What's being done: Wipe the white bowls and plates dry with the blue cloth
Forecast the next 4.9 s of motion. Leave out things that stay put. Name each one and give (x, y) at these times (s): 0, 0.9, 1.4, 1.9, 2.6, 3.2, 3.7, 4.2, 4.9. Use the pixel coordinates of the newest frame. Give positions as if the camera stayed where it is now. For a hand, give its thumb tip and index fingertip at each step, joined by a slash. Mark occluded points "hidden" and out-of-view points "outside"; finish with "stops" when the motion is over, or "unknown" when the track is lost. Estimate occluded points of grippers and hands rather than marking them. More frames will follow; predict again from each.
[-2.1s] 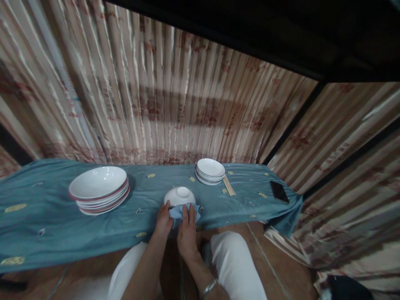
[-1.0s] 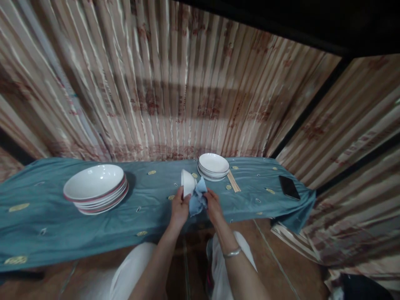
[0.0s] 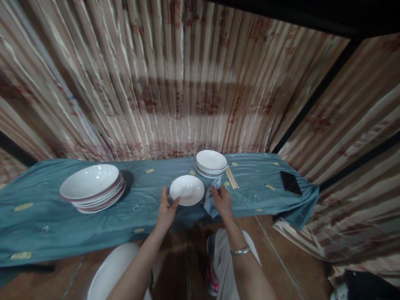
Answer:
white bowl: (187, 190) (186, 192) (189, 190) (186, 191) (199, 193) (222, 193) (224, 192) stops
blue cloth: (212, 198) (191, 186) (170, 187) (191, 194) (220, 204) (238, 202) (241, 200) (245, 198) (194, 212)
left hand: (179, 196)/(168, 186) (181, 199)/(177, 188) (181, 198)/(177, 189) (179, 198)/(178, 187) (192, 199)/(188, 188) (217, 199)/(211, 188) (215, 196)/(211, 187) (212, 198)/(206, 190) (174, 198)/(167, 191)
right hand: (212, 187)/(212, 191) (192, 175)/(189, 177) (174, 189)/(170, 184) unknown

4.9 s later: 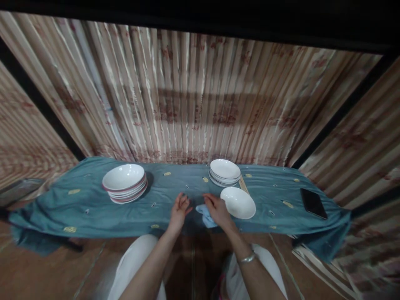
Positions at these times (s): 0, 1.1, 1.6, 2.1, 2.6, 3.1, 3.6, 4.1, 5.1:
blue cloth: (206, 215) hidden (135, 195) (175, 207) (190, 219) (200, 220) (202, 212) (198, 210) (184, 227)
white bowl: (123, 177) hidden (122, 173) (166, 178) (182, 193) (185, 197) (182, 195) stops

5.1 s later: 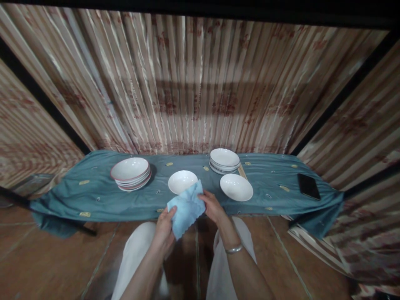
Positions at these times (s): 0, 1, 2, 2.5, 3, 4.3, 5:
blue cloth: (186, 208) (193, 208) (185, 188) (182, 189) (177, 180) (186, 187) (186, 174)
left hand: (179, 205)/(179, 200) (176, 210)/(181, 203) (166, 183)/(161, 179) (171, 183)/(174, 184) (173, 183)/(174, 180) (179, 178)/(181, 176) (181, 179)/(181, 175)
right hand: (198, 195)/(195, 191) (206, 191)/(201, 192) (203, 183)/(197, 182) (191, 189)/(184, 184) (178, 189)/(171, 188) (188, 190)/(186, 191) (185, 181)/(184, 173)

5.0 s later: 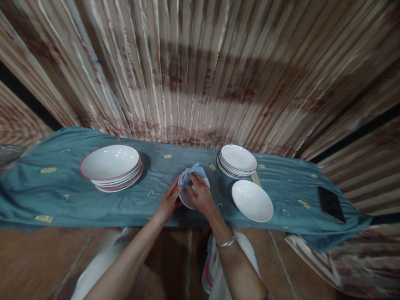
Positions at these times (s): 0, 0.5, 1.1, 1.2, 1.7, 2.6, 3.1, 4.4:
blue cloth: (190, 176) (192, 185) (182, 186) (182, 186) (195, 176) (184, 193) (191, 182) (190, 204)
right hand: (188, 186)/(186, 174) (197, 188)/(196, 192) (183, 192)/(179, 180) (183, 191)/(179, 179) (194, 186)/(191, 176) (184, 192)/(177, 191) (194, 187)/(189, 180) (191, 203)/(186, 205)

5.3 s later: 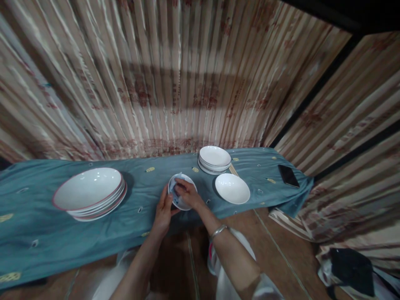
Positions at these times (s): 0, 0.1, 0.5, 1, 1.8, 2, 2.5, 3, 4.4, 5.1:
blue cloth: (177, 192) (175, 191) (178, 193) (176, 180) (188, 186) (187, 192) (188, 206) (180, 190) (174, 187) (177, 203)
white bowl: (182, 192) (182, 191) (183, 191) (186, 192) (185, 192) (178, 188) (172, 186) (180, 191) stops
left hand: (173, 192)/(168, 184) (172, 192)/(168, 184) (175, 192)/(170, 185) (177, 194)/(172, 186) (178, 196)/(169, 186) (173, 192)/(164, 183) (166, 191)/(157, 182) (174, 195)/(166, 185) stops
right hand: (175, 188)/(172, 181) (173, 190)/(169, 185) (174, 191)/(171, 190) (178, 186)/(170, 179) (193, 184)/(193, 184) (191, 187)/(191, 190) (188, 196)/(189, 201) (186, 190)/(183, 179) (173, 179)/(173, 182) (171, 201)/(171, 203)

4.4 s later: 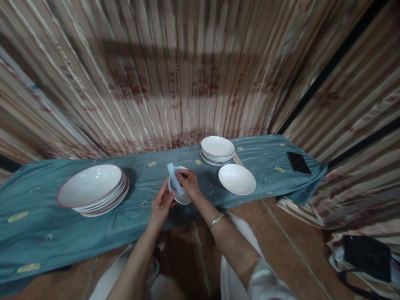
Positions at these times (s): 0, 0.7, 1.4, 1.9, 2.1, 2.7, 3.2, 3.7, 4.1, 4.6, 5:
blue cloth: (175, 180) (179, 196) (179, 185) (177, 192) (180, 196) (178, 183) (173, 184) (172, 188) (175, 190) (183, 187) (182, 190)
left hand: (176, 190)/(169, 178) (173, 194)/(166, 180) (175, 192)/(167, 180) (174, 191)/(166, 181) (174, 192)/(166, 181) (175, 191)/(167, 180) (175, 193)/(167, 180) (179, 200)/(168, 180) (175, 199)/(167, 181) (174, 197)/(164, 181) (171, 191)/(167, 182)
right hand: (173, 173)/(173, 175) (172, 195)/(173, 197) (184, 178)/(181, 176) (173, 192)/(169, 189) (176, 198)/(172, 197) (183, 184)/(179, 178) (173, 184)/(170, 177) (169, 194)/(167, 184) (171, 197)/(167, 191) (181, 190)/(177, 185) (176, 193)/(173, 189)

